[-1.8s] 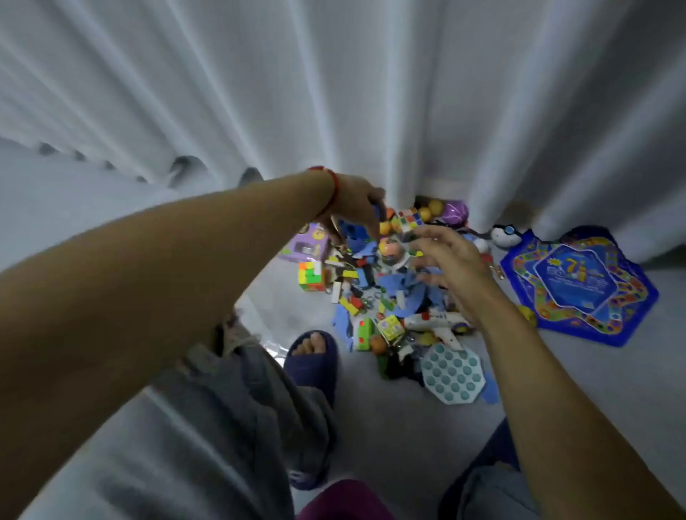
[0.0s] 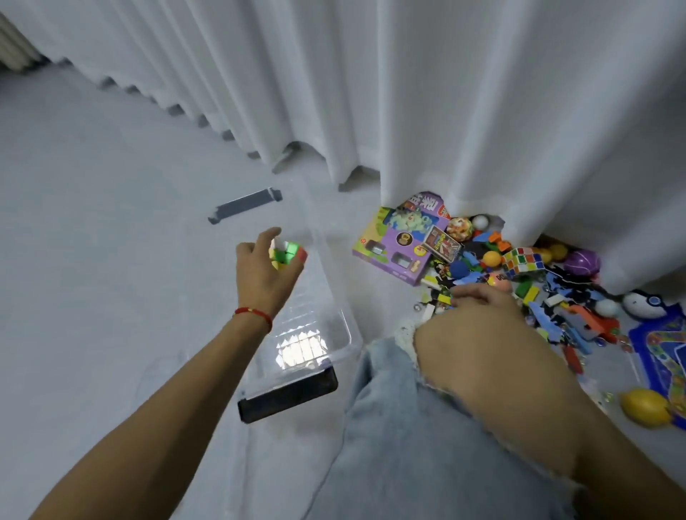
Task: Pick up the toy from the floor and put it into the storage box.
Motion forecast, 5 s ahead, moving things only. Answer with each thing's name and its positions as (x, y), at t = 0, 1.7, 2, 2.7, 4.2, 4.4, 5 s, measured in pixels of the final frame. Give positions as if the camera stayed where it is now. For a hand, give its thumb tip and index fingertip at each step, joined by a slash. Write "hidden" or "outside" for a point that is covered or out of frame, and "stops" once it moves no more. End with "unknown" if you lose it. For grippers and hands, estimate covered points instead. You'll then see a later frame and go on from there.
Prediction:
large yellow ball: (646, 407) hidden (298, 274) (298, 274) (298, 274) (298, 274) hidden
mint octagonal pop-it toy: (539, 440) (539, 440) (539, 440) (533, 433) (292, 257) stops
yellow and white toy airplane: (581, 394) (581, 394) (581, 394) (581, 394) hidden (534, 368) (530, 362)
right hand: (455, 308)/(450, 298) (477, 279)/(473, 265) (476, 315)/(470, 304) (552, 443)/(589, 448) (473, 327)/(465, 326) (529, 388)/(529, 393) (546, 387)/(540, 386)

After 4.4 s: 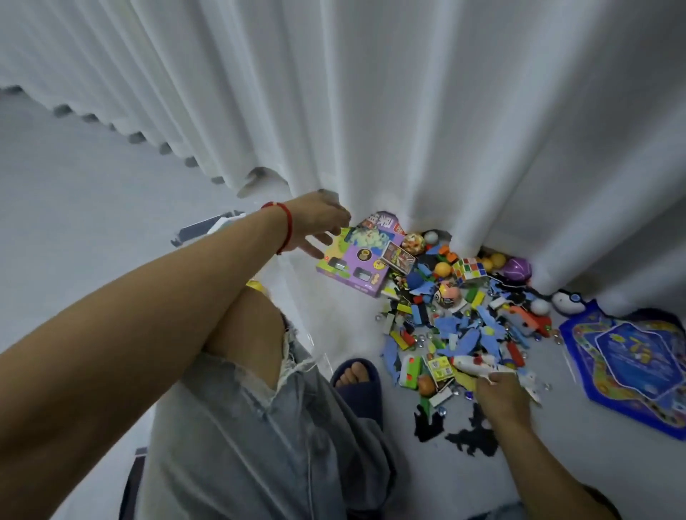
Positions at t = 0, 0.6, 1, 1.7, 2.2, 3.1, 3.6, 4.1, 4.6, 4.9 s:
yellow and white toy airplane: (488, 368) (487, 363) (390, 247) (264, 302) stops
large black puzzle piece: (473, 436) (473, 436) (473, 436) (473, 436) (483, 429) (481, 414) (544, 408) (342, 267) hidden hidden
green spotted toy block: (409, 371) (409, 371) (409, 371) (409, 371) (409, 371) hidden hidden (305, 261) hidden hidden
left hand: (343, 227)/(345, 225) (382, 276)/(389, 270) (371, 244)/(361, 250) (239, 248)/(236, 251) (443, 361)/(432, 354) (431, 381)/(412, 356) (432, 380)/(398, 356) (326, 240)/(323, 239) (290, 263)/(289, 262) (414, 335)/(414, 333)
right hand: (479, 382)/(480, 388) (493, 380)/(489, 380) (414, 271)/(416, 264) (395, 307)/(388, 305) (494, 434)/(500, 422) (483, 424)/(494, 414) (526, 414)/(525, 416) (348, 270)/(337, 267) (377, 280)/(373, 286) (505, 345)/(506, 348)

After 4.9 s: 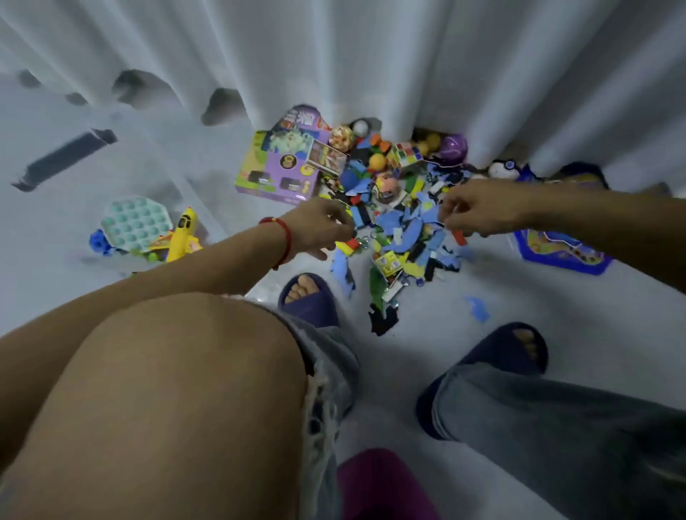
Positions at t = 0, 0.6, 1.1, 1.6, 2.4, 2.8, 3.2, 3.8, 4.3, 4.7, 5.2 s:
small black puzzle pieces: (383, 319) (388, 319) (368, 286) (349, 277) (346, 262) (344, 255) (337, 235) (202, 215) hidden hidden hidden
blue and black puzzle piece: (477, 309) (447, 289) (428, 276) (415, 221) (365, 269) (370, 263) (382, 245) (217, 118) hidden hidden hidden
yellow picture cube: (388, 264) (388, 264) (388, 264) (388, 264) hidden hidden (389, 259) (217, 188) (203, 238) (192, 272) (192, 272)
pink cartoon-face ball: (386, 188) (386, 188) (386, 188) (386, 188) (386, 188) (386, 188) (386, 188) (386, 188) (385, 190) (384, 191) (391, 203)
left hand: (350, 231)/(350, 230) (381, 324)/(385, 293) (368, 290)/(371, 276) (353, 247)/(340, 262) (355, 270)/(342, 258) (356, 266)/(348, 255) (361, 241)/(354, 238) (178, 159)/(170, 169) (197, 144)/(183, 122) (347, 175)/(334, 169) (322, 157)/(313, 152)
right hand: (444, 220)/(447, 224) (468, 321)/(459, 292) (429, 271)/(427, 262) (417, 229)/(397, 233) (362, 282)/(379, 252) (371, 275)/(378, 259) (380, 255)/(381, 252) (212, 140)/(201, 150) (300, 181)/(281, 182) (389, 197)/(379, 170) (382, 192)/(388, 173)

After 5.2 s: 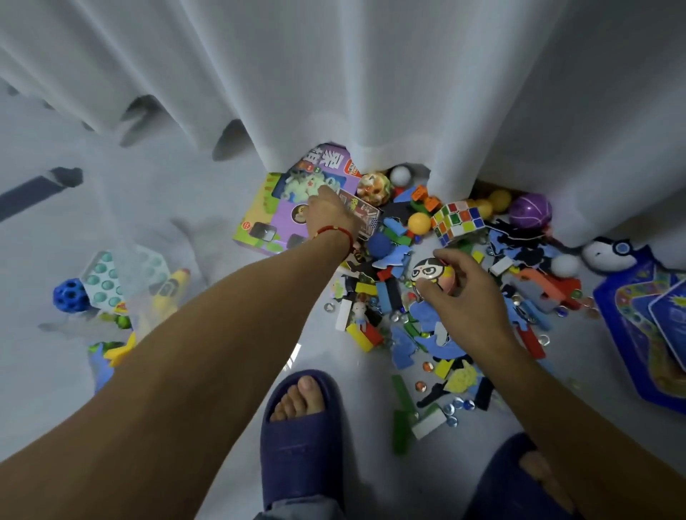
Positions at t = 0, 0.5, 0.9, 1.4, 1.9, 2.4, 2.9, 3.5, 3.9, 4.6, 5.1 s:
small printed card box: (359, 212) (343, 222) (75, 287) (76, 389) stops
pink cartoon-face ball: (433, 277) (385, 266) (177, 282) (90, 324) stops
white-edged Rubik's cube: (458, 222) (458, 222) (458, 222) (458, 222) (458, 222) (472, 224) (469, 225) (13, 357) outside hidden hidden
purple ball: (530, 211) (530, 211) (530, 211) (530, 211) (530, 211) (530, 211) (514, 212) (341, 220) (128, 408) stops
handful of blue puzzle pieces: hidden hidden hidden hidden (460, 328) (460, 328) (460, 328) (460, 328) (460, 328) (460, 328) (461, 313)
left hand: (345, 213)/(334, 205) (313, 244)/(320, 233) outside (105, 382)/(138, 362) (414, 359)/(411, 325) (460, 244)/(469, 205) (485, 242)/(480, 198) (26, 382)/outside outside (425, 380)/(427, 342) (469, 342)/(445, 292)
right hand: (421, 278)/(433, 250) (370, 263)/(359, 268) outside (414, 363)/(446, 377) (481, 392)/(488, 335) (524, 280)/(538, 252) (535, 230)/(529, 196) (240, 263)/(212, 226) outside (505, 398)/(504, 334) (458, 341)/(459, 286)

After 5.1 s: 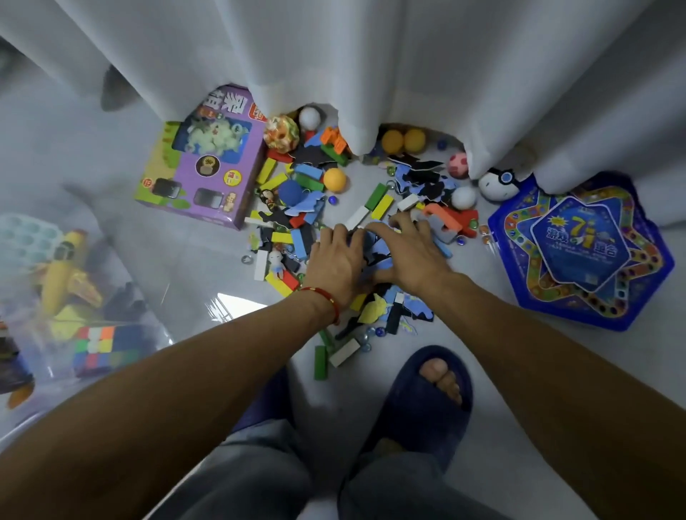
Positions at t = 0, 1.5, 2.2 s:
handful of blue puzzle pieces: (375, 252) outside outside
left hand: (378, 277)/(356, 233) outside (216, 265)/(214, 228)
right hand: (369, 277)/(369, 227) outside (479, 246)/(469, 244)

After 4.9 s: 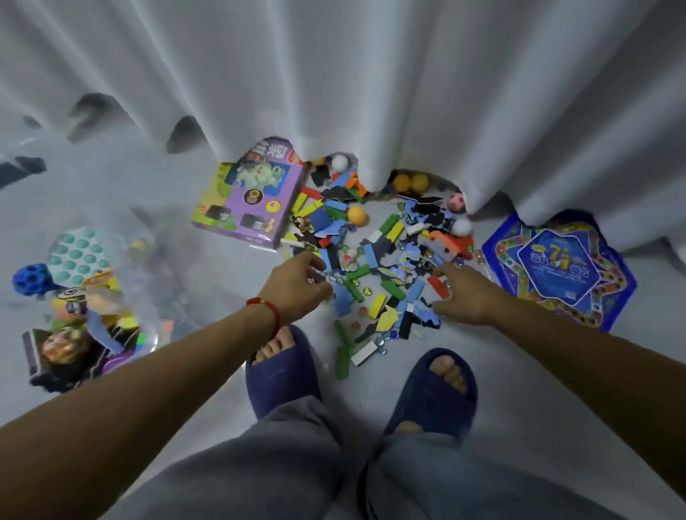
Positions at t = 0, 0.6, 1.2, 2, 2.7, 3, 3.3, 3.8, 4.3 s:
orange and grey toy: (444, 244) (432, 249) (423, 252) (345, 262) (182, 312) (107, 335) hidden hidden hidden
handful of dark puzzle pieces and blocks: hidden (317, 243) (323, 239) (274, 247) (82, 346) stops
stack of black and blue puzzle pieces: (427, 212) (427, 212) (427, 212) (427, 212) (427, 212) (427, 212) (427, 212) (427, 221) (383, 237)
left hand: (330, 284)/(325, 268) (344, 252)/(332, 220) (336, 234)/(331, 223) (236, 244)/(227, 235) (74, 293)/(96, 253) (310, 268)/(316, 247) (363, 250)/(363, 229) (359, 244)/(361, 228) (375, 217)/(407, 228)
right hand: (432, 308)/(439, 276) (386, 280)/(406, 241) (419, 264)/(422, 246) (324, 247)/(331, 226) (267, 211)/(276, 212) (455, 258)/(459, 245) (429, 250)/(431, 209) (424, 229)/(421, 211) (392, 241)/(382, 223)

